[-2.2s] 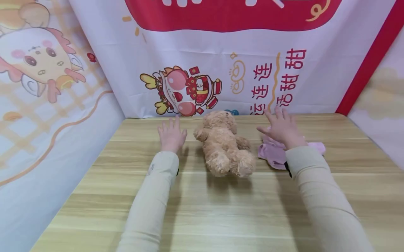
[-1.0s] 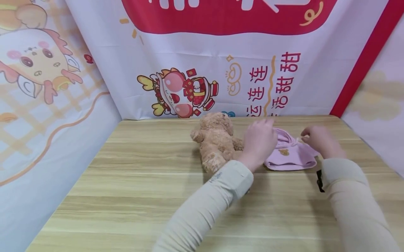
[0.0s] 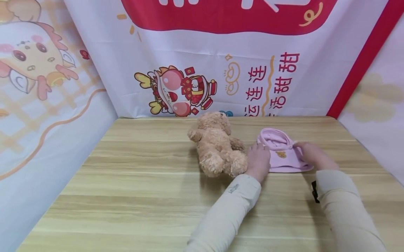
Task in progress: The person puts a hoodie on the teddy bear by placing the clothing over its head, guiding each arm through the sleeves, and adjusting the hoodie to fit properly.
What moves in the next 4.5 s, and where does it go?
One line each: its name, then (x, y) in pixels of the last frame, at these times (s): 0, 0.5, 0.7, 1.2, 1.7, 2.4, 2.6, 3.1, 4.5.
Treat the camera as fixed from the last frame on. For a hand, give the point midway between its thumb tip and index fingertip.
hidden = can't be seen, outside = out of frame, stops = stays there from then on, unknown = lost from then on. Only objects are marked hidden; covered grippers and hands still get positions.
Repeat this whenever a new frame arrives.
small pink hoodie: (282, 153) (283, 157) (283, 159) (283, 159) (290, 147) (263, 114) (242, 115) (221, 126) (222, 129)
left hand: (264, 156) (262, 156) (264, 158) (263, 160) (270, 146) (241, 108) (223, 103) (203, 116) (203, 133)
right hand: (294, 150) (290, 156) (290, 157) (291, 158) (297, 142) (270, 116) (252, 117) (234, 127) (234, 132)

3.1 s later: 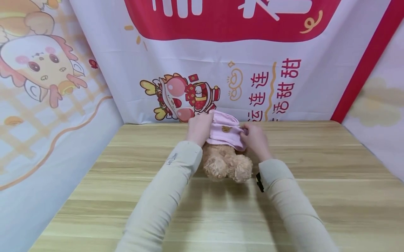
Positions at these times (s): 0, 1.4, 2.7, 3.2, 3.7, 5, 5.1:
tan plush teddy bear: (222, 152) (222, 152) (245, 158) (241, 158) (241, 159) (241, 153) (241, 153)
small pink hoodie: (225, 130) (225, 134) (241, 141) (237, 139) (239, 138) (242, 130) (243, 128)
left hand: (207, 121) (207, 138) (224, 147) (226, 147) (230, 147) (224, 131) (224, 126)
right hand: (238, 131) (238, 137) (258, 139) (251, 140) (252, 137) (256, 130) (259, 125)

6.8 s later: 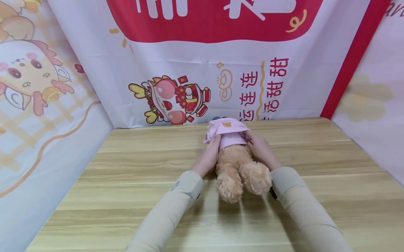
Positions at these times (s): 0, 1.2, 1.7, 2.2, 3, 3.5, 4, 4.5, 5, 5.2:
tan plush teddy bear: (234, 156) (233, 166) (232, 164) (231, 171) (233, 172) (233, 172) stops
left hand: (217, 136) (209, 127) (213, 134) (209, 134) (212, 134) (213, 142) (214, 142) (218, 144) (218, 149) (216, 148)
right hand: (242, 138) (243, 126) (238, 136) (239, 139) (242, 136) (238, 143) (243, 148) (237, 150) stops

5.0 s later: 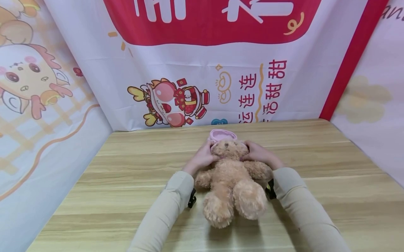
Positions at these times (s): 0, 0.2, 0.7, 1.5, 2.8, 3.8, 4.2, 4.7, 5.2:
tan plush teddy bear: (230, 174) (230, 173) (230, 170) (228, 170) (233, 171) (234, 174) (235, 174) (235, 174) (235, 167)
small pink hoodie: (223, 136) (224, 135) (223, 134) (227, 135) (228, 142) (234, 148) (234, 149) (233, 148) (230, 147)
left hand: (217, 151) (215, 151) (216, 150) (217, 149) (214, 152) (215, 155) (216, 154) (215, 153) (210, 162)
right hand: (236, 153) (236, 151) (235, 149) (237, 153) (232, 136) (235, 142) (233, 143) (233, 141) (236, 136)

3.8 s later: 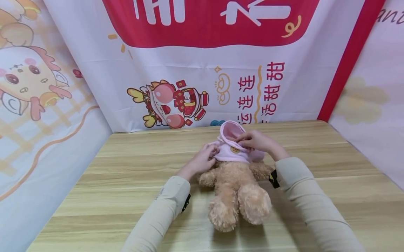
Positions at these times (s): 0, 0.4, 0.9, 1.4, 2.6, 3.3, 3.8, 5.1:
tan plush teddy bear: (232, 175) (233, 175) (234, 175) (234, 168) (225, 169) (220, 171) (221, 167) (223, 163)
small pink hoodie: (232, 148) (233, 150) (231, 149) (229, 148) (224, 147) stops
left hand: (214, 155) (215, 155) (214, 154) (209, 163) (221, 139) (215, 135) (211, 129) (210, 152)
right hand: (234, 143) (232, 144) (232, 142) (235, 137) (232, 154) (232, 164) (233, 158) (228, 139)

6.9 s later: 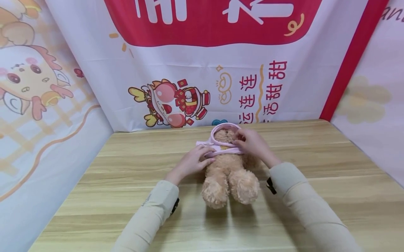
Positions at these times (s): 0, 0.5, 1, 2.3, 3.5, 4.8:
tan plush teddy bear: (227, 165) (227, 165) (226, 163) (241, 159) (221, 155) (229, 157)
small pink hoodie: (223, 147) (225, 148) (224, 147) (230, 131) (219, 130) (217, 135)
left hand: (213, 156) (211, 158) (213, 156) (227, 150) (210, 142) (220, 156)
right hand: (230, 141) (237, 157) (239, 158) (238, 136) (225, 154) (233, 139)

